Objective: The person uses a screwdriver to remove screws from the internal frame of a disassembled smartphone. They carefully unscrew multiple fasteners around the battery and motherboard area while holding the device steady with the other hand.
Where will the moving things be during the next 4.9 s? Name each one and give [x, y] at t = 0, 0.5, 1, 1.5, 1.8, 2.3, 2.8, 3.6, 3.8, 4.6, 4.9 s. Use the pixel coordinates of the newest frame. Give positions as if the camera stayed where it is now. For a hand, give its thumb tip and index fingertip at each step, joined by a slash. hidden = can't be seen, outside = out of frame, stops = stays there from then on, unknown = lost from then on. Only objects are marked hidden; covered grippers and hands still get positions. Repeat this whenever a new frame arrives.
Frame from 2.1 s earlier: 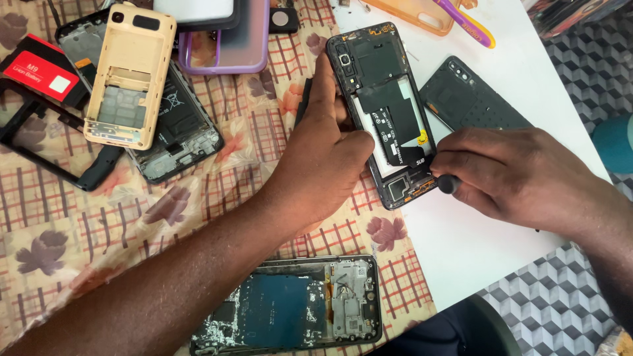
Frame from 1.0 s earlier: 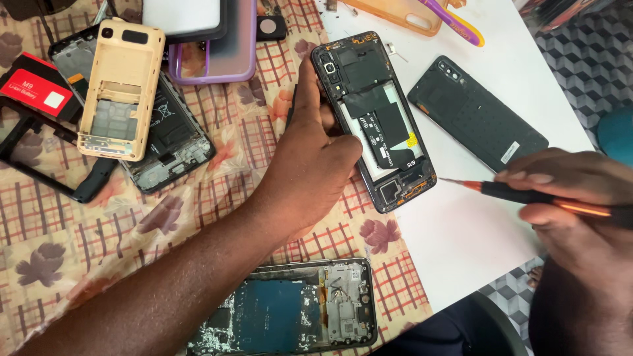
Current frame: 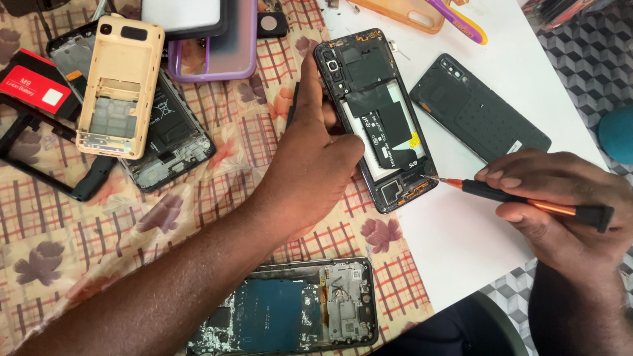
black and orange precision screwdriver: [522, 199] [524, 200] [520, 198] [523, 198] [519, 196] [514, 203] [514, 203] [522, 201] [521, 201] [510, 166] [492, 174]
right hand: [504, 212]/[510, 190] [503, 211]/[511, 191] [505, 209]/[510, 190] [505, 209]/[513, 187] [500, 209]/[509, 187] [496, 216]/[498, 194] [494, 215]/[499, 191] [503, 212]/[509, 193] [502, 211]/[507, 191] [480, 175]/[510, 153] [475, 193]/[536, 155]

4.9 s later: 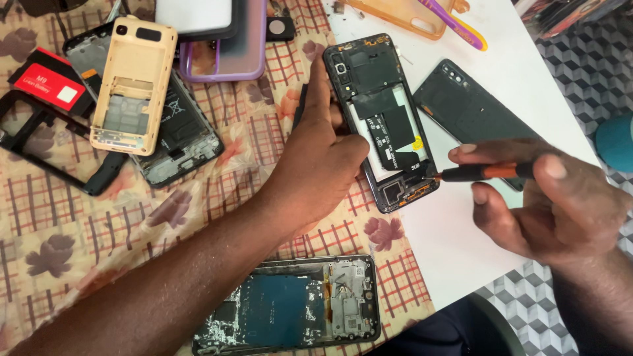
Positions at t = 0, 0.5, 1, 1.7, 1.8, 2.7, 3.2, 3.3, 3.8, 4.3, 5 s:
black and orange precision screwdriver: [493, 172] [493, 188] [499, 182] [497, 182] [499, 184] [489, 188] [494, 178] [499, 173] [499, 161] [487, 172] [487, 168]
left hand: [360, 146]/[308, 61] [369, 137]/[310, 49] [369, 138]/[311, 58] [370, 136]/[310, 56] [370, 136]/[311, 54] [371, 137]/[310, 54] [372, 137]/[312, 55] [372, 137]/[311, 57] [371, 140]/[319, 54] [370, 136]/[327, 61] [372, 140]/[334, 60]
right hand: [476, 191]/[535, 152] [467, 202]/[542, 181] [481, 197]/[562, 171] [475, 202]/[554, 175] [467, 204]/[553, 175] [468, 209]/[531, 188] [480, 196]/[553, 154] [481, 191]/[560, 153] [484, 181]/[559, 129] [473, 193]/[537, 146] [463, 195]/[531, 136]

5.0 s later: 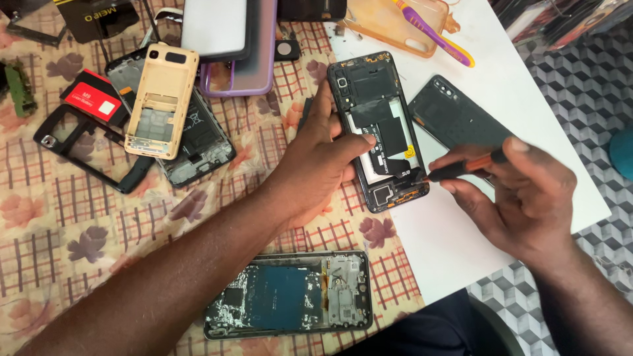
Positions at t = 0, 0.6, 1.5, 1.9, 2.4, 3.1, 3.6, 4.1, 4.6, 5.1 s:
black and orange precision screwdriver: [468, 166] [464, 180] [470, 188] [473, 181] [474, 187] [489, 179] [596, 120] [560, 95] [552, 96] [553, 97]
left hand: [367, 143]/[335, 73] [365, 141]/[324, 74] [368, 145]/[324, 79] [369, 146]/[330, 78] [369, 145]/[329, 74] [370, 142]/[322, 79] [369, 143]/[332, 73] [370, 142]/[325, 82] stops
right hand: [452, 192]/[498, 136] [448, 198]/[509, 160] [445, 199]/[514, 177] [447, 199]/[522, 168] [455, 206]/[526, 180] [471, 193]/[557, 160] [571, 127]/[614, 88] [545, 103]/[582, 77] [537, 107]/[569, 81] [536, 110]/[570, 85]

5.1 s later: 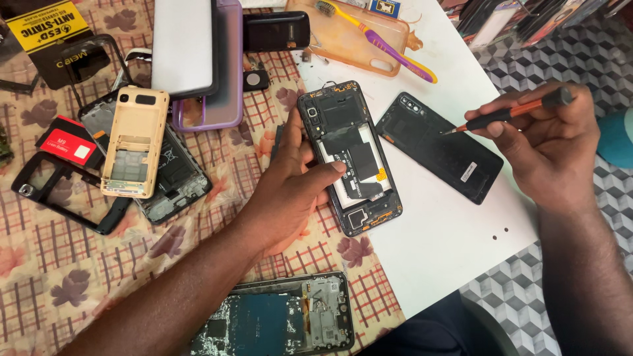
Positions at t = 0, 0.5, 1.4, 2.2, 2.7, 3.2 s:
black and orange precision screwdriver: [510, 112] [504, 112] [512, 113] [503, 112] [513, 113] [505, 167]
right hand: [497, 124]/[524, 101] [493, 124]/[523, 97] [498, 122]/[528, 97] [491, 122]/[519, 96] [498, 121]/[530, 99] [488, 180]/[514, 150]

